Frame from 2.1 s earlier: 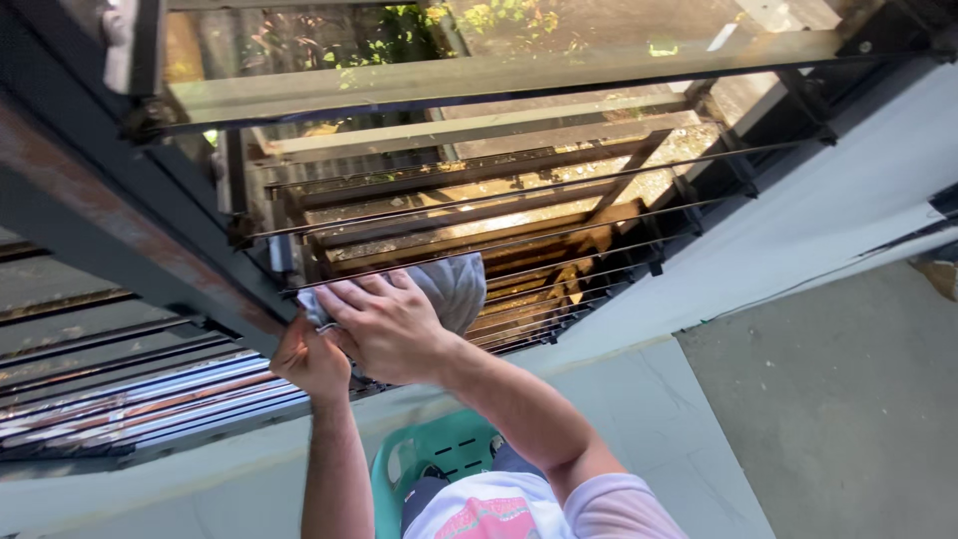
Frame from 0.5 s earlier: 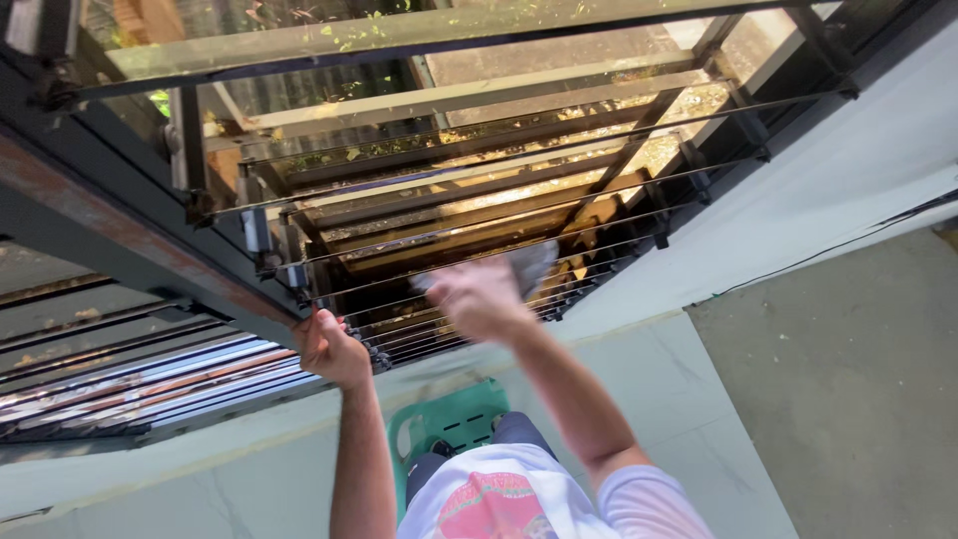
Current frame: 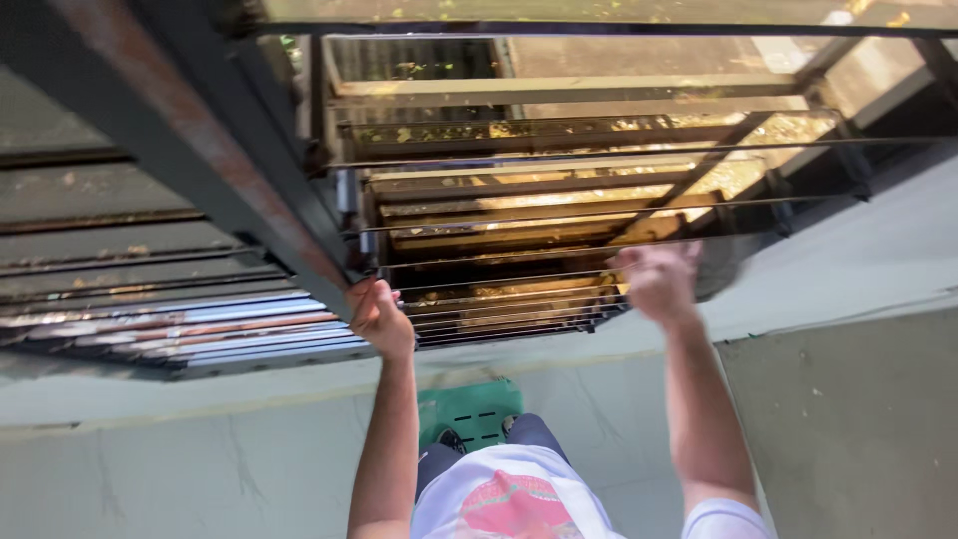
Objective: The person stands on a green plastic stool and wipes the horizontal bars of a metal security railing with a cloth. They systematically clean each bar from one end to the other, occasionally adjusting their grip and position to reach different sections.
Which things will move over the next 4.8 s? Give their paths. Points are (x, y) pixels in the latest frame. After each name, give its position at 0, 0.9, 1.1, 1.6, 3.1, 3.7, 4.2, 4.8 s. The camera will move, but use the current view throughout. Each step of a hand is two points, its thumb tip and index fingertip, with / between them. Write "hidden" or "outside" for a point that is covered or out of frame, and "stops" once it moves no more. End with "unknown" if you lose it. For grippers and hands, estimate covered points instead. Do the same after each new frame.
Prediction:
gray cloth with green trim: (704, 266) (504, 268) (708, 266) (471, 281) (588, 288) (638, 284) (482, 293) (475, 288)
right hand: (629, 258)/(617, 268) (437, 267)/(444, 261) (609, 254)/(626, 264) (388, 310)/(378, 270) (529, 285)/(529, 294) (580, 282)/(578, 278) (413, 305)/(410, 284) (422, 310)/(416, 280)

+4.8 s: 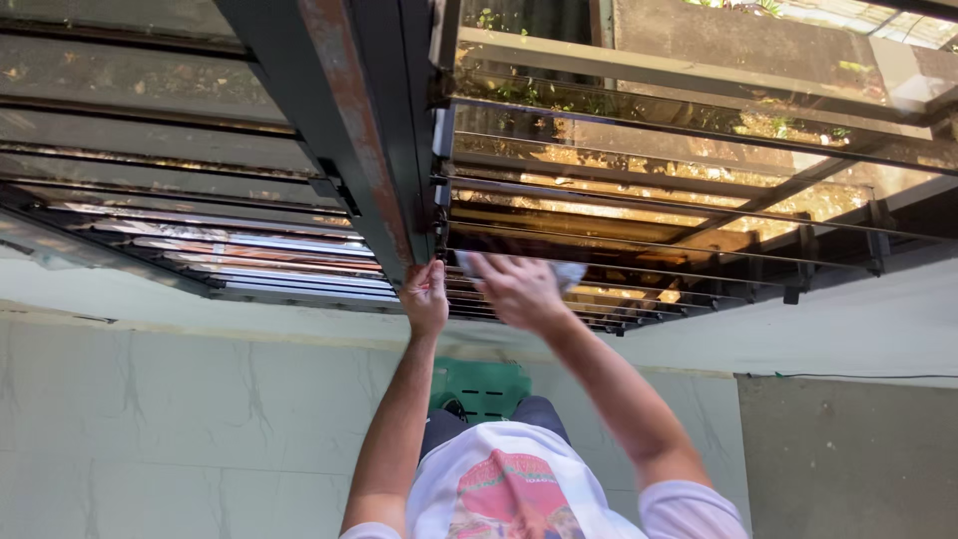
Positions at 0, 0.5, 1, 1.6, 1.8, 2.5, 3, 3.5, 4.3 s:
gray cloth with green trim: (539, 271) (675, 284) (505, 269) (744, 297) (563, 273) (538, 272) (546, 272) (611, 289) (614, 292)
left hand: (438, 264)/(438, 257) (441, 265)/(439, 260) (435, 266)/(437, 259) (438, 262)/(442, 260) (439, 262)/(441, 260) (443, 264)/(443, 262) (442, 267)/(441, 262) (441, 272)/(442, 266) (419, 273)/(424, 271)
right hand: (483, 282)/(481, 251) (614, 303)/(612, 266) (465, 296)/(451, 260) (660, 274)/(671, 288) (519, 289)/(520, 262) (488, 284)/(491, 256) (488, 276)/(495, 271) (555, 284)/(554, 290) (560, 283)/(587, 268)

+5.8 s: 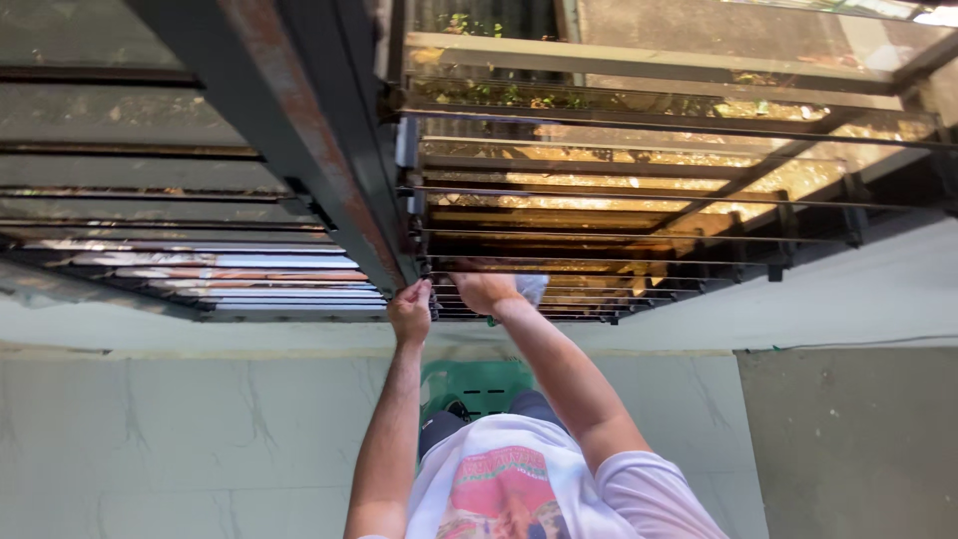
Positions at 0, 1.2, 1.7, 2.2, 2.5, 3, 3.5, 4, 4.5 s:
gray cloth with green trim: (521, 286) (604, 292) (518, 297) (546, 293) (718, 297) (585, 290) (551, 295) (516, 288) (720, 296)
right hand: (453, 277)/(451, 267) (543, 273)/(544, 272) (461, 306)/(460, 279) (496, 298)/(489, 283) (663, 274)/(662, 278) (534, 290)/(529, 293) (494, 295)/(492, 279) (456, 303)/(449, 277) (681, 279)/(692, 259)

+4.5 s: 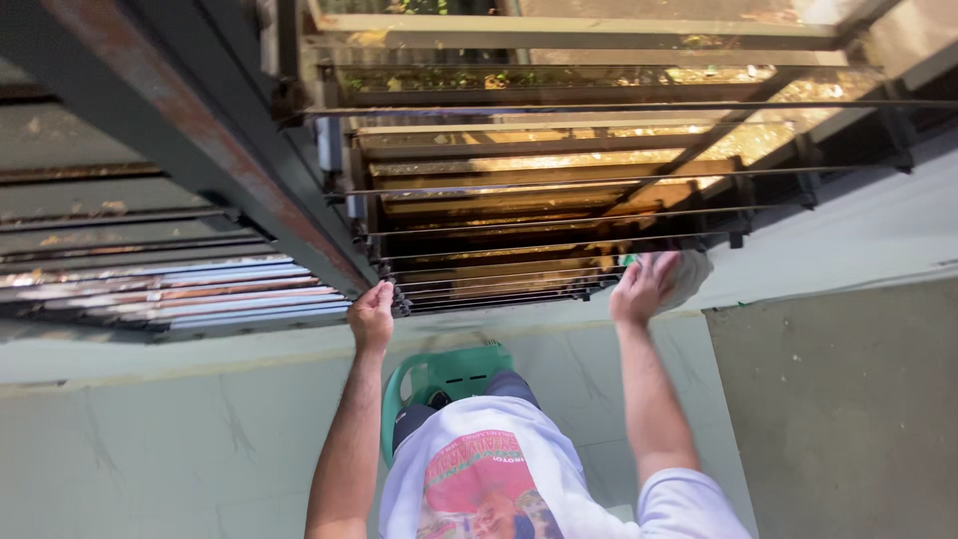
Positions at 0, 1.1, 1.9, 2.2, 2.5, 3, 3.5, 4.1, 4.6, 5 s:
gray cloth with green trim: (677, 275) (460, 308) (458, 282) (561, 276) (545, 284) (625, 279) (561, 280) (452, 290) (452, 294) (633, 280)
left hand: (387, 285)/(386, 280) (480, 340)/(483, 334) (398, 314)/(388, 312) (372, 282)/(370, 282) (388, 279)/(387, 280) stops
right hand: (638, 260)/(648, 240) (472, 366)/(491, 315) (421, 290)/(430, 270) (513, 274)/(523, 283) (485, 281)/(497, 282) (553, 267)/(573, 273) (517, 285)/(513, 285) (405, 320)/(400, 285) (390, 301)/(401, 287) (561, 261)/(577, 271)

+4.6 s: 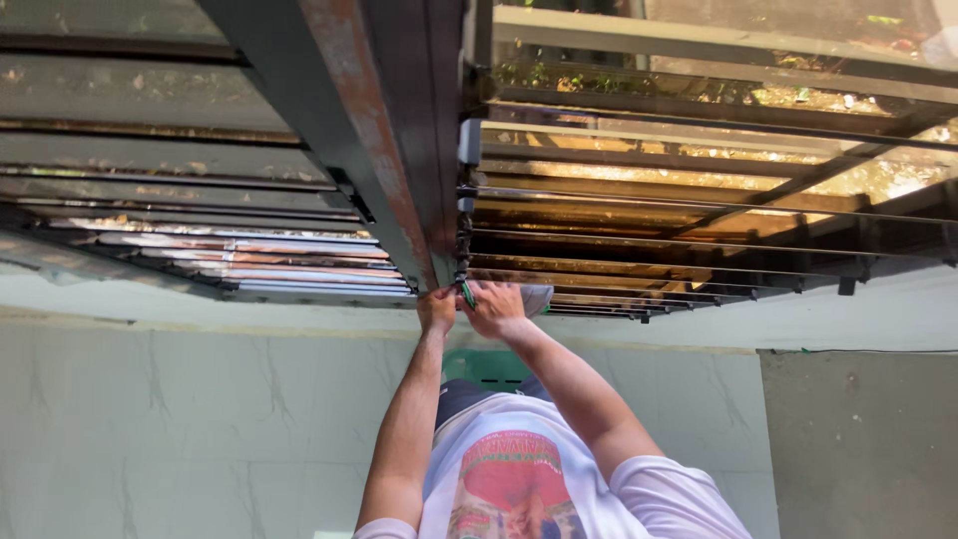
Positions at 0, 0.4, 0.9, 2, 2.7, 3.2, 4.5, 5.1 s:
gray cloth with green trim: (519, 298) (708, 310) (522, 293) (793, 310) (652, 249) (607, 237) (591, 233) (844, 267)
left hand: (459, 276)/(460, 277) (459, 274)/(458, 273) (460, 276)/(458, 273) (453, 272)/(451, 268) (476, 225)/(473, 219) stops
right hand: (458, 297)/(468, 284) (633, 280)/(646, 293) (465, 287)/(471, 290) (712, 288)/(719, 288) (584, 254)/(590, 235) (531, 239)/(543, 242) (485, 237)/(500, 229) (742, 239)/(726, 218)

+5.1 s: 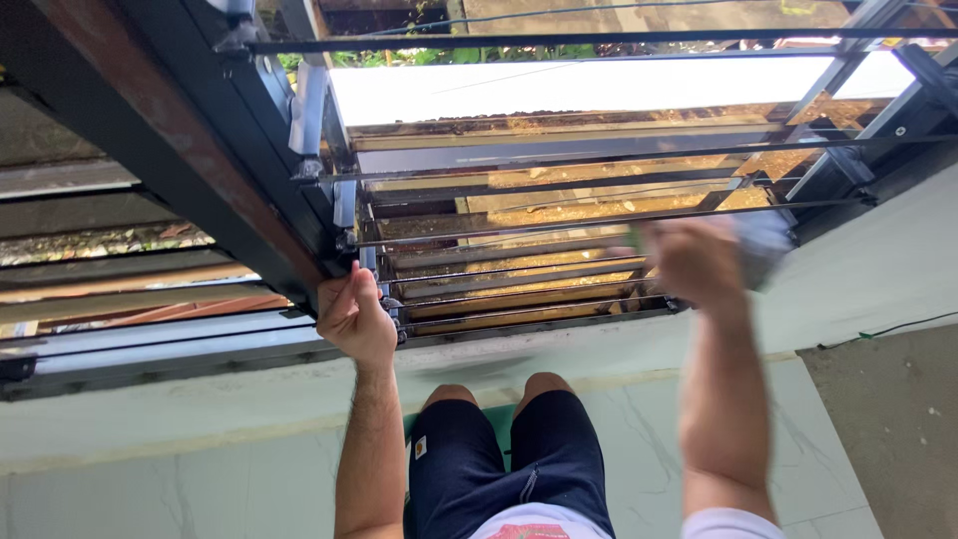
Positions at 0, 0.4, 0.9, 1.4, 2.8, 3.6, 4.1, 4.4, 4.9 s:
gray cloth with green trim: (741, 247) (551, 261) (487, 260) (786, 241) (584, 258) (704, 241) (484, 262) (431, 274) (443, 261)
right hand: (639, 237)/(622, 218) (467, 281)/(470, 257) (365, 275)/(394, 281) (647, 232)/(668, 224) (499, 269)/(504, 266) (592, 234)/(583, 234) (391, 274)/(400, 269) (394, 338)/(388, 246) (351, 288)/(363, 247)

